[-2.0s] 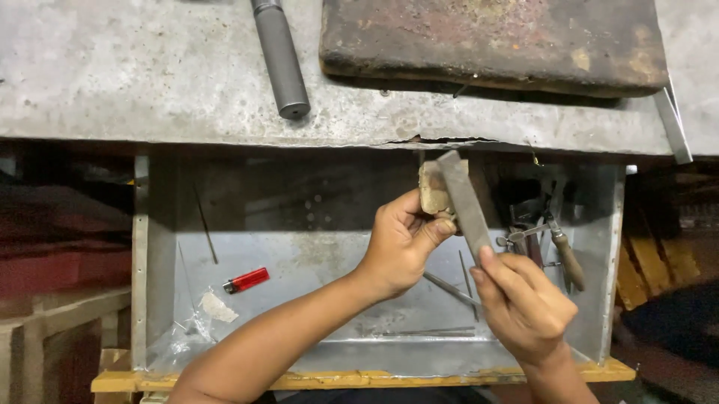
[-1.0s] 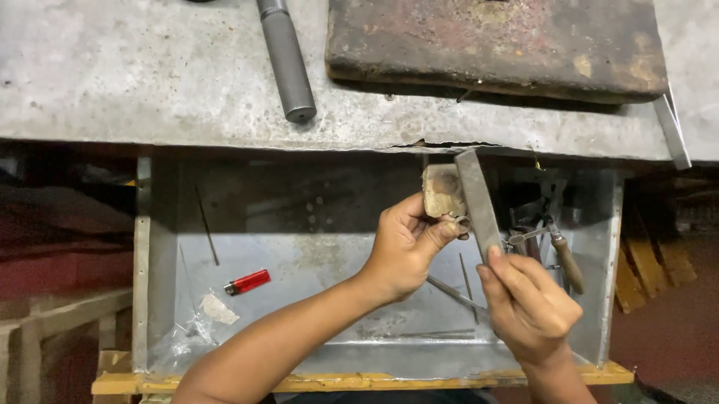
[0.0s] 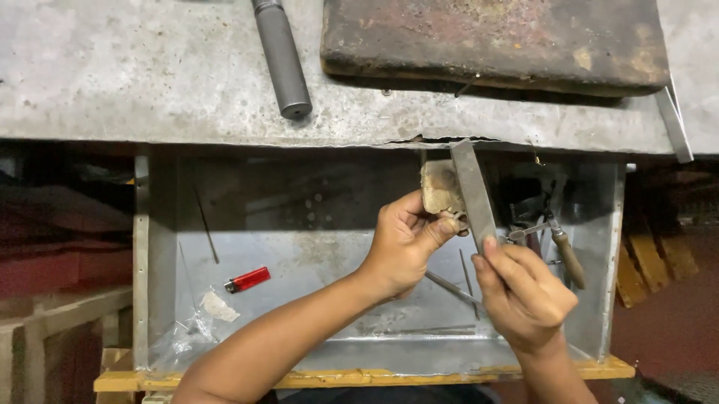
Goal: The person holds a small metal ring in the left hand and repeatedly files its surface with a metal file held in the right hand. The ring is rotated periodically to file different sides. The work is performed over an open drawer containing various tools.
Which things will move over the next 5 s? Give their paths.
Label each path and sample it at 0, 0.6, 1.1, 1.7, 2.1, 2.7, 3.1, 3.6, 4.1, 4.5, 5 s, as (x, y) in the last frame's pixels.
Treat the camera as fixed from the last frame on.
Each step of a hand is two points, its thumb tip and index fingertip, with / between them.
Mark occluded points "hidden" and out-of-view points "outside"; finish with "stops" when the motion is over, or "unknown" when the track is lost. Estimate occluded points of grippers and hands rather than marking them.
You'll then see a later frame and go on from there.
flat metal hand file: (479, 211) (501, 235) (478, 231) (480, 269) (476, 239) (481, 272) (497, 256) (499, 247) (499, 242) (483, 209) (480, 213)
right hand: (481, 259)/(488, 250) (490, 277)/(497, 272) (478, 274)/(483, 265) (479, 299)/(484, 292) (477, 281)/(484, 270) (481, 302)/(486, 290) (491, 297)/(499, 286) (493, 290)/(500, 282) (489, 288)/(497, 278) (482, 259)/(489, 251) (477, 261)/(483, 256)

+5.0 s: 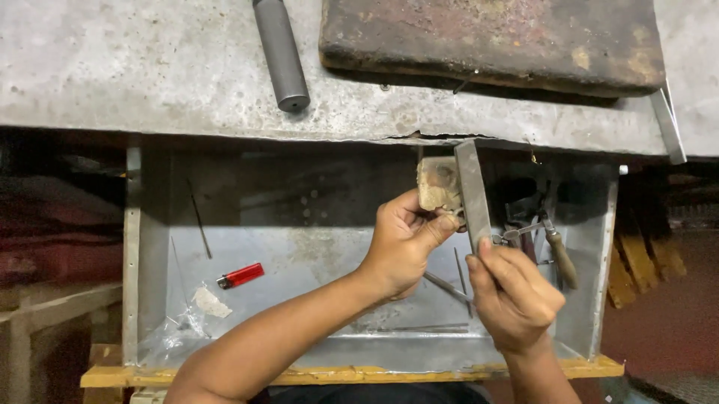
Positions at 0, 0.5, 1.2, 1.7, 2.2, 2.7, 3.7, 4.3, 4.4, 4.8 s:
flat metal hand file: (477, 211) (475, 220) (505, 237) (501, 223) (495, 218) (498, 213) (560, 225) (576, 242) (579, 242) (618, 250)
small metal ring: (461, 215) (458, 217) (463, 212) (461, 214) (465, 215) (465, 217) (494, 265) (504, 287) (507, 291) (510, 296)
left hand: (457, 217)/(452, 210) (458, 219)/(453, 212) (459, 216)/(460, 207) (458, 215)/(459, 206) (460, 216)/(459, 208) (459, 217)/(458, 208) (481, 247)/(484, 256) (498, 277)/(502, 276) (501, 281)/(505, 281) (499, 290)/(502, 278)
right hand: (474, 259)/(480, 254) (471, 262)/(478, 255) (493, 284)/(500, 275) (491, 272)/(499, 264) (487, 271)/(496, 261) (491, 264)/(500, 252) (499, 278)/(584, 249) (509, 287)/(586, 263) (510, 289)/(590, 266) (518, 298)/(604, 283)

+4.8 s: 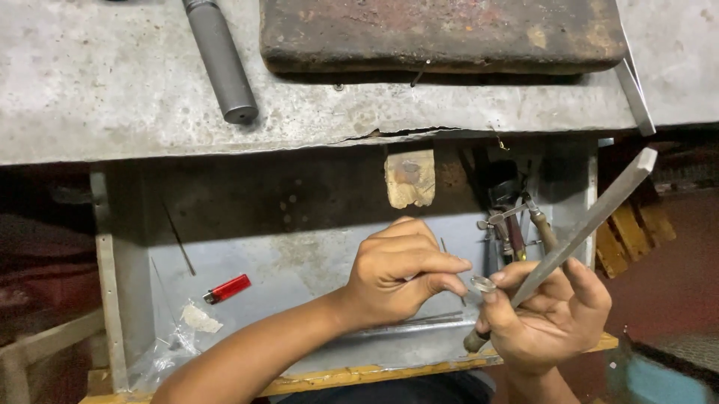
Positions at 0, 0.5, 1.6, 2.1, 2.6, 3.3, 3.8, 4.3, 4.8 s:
flat metal hand file: (584, 229) (571, 222) (524, 200) (451, 236) (448, 233) (454, 246) (454, 237) (480, 226) (478, 225)
small metal ring: (483, 285) (483, 291) (455, 246) (425, 215) (424, 214) (426, 212) (426, 210) stops
left hand: (464, 283)/(466, 270) (474, 295)/(475, 283) (447, 259)/(448, 250) (416, 221)/(416, 216) (415, 218)/(423, 209) (420, 217)/(423, 204) (422, 214)/(422, 203) (425, 212)/(427, 196) (428, 212)/(428, 202)
right hand: (493, 285)/(572, 264) (487, 287)/(561, 249) (481, 271)/(531, 237) (454, 286)/(465, 262) (451, 281)/(459, 261) (452, 284)/(459, 269) (452, 274)/(459, 261) (469, 270)/(475, 261) (469, 268)/(474, 258)

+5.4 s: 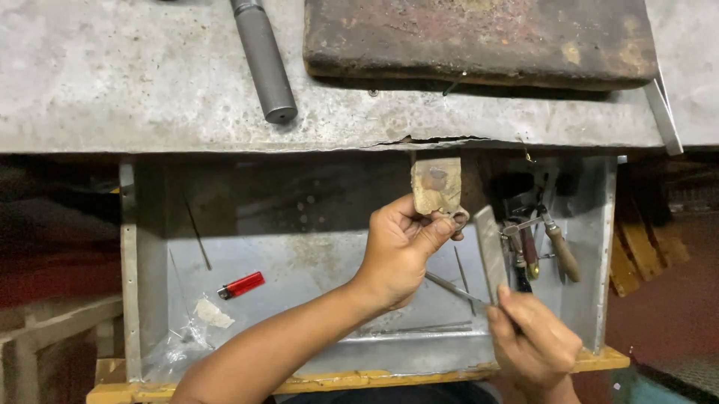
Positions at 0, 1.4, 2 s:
flat metal hand file: (495, 267) (479, 212) (500, 227)
left hand: (454, 219)/(449, 222) (456, 221)/(454, 216) (454, 219)/(456, 208)
right hand: (492, 301)/(499, 288) (483, 257)/(491, 247) (490, 271)/(496, 259)

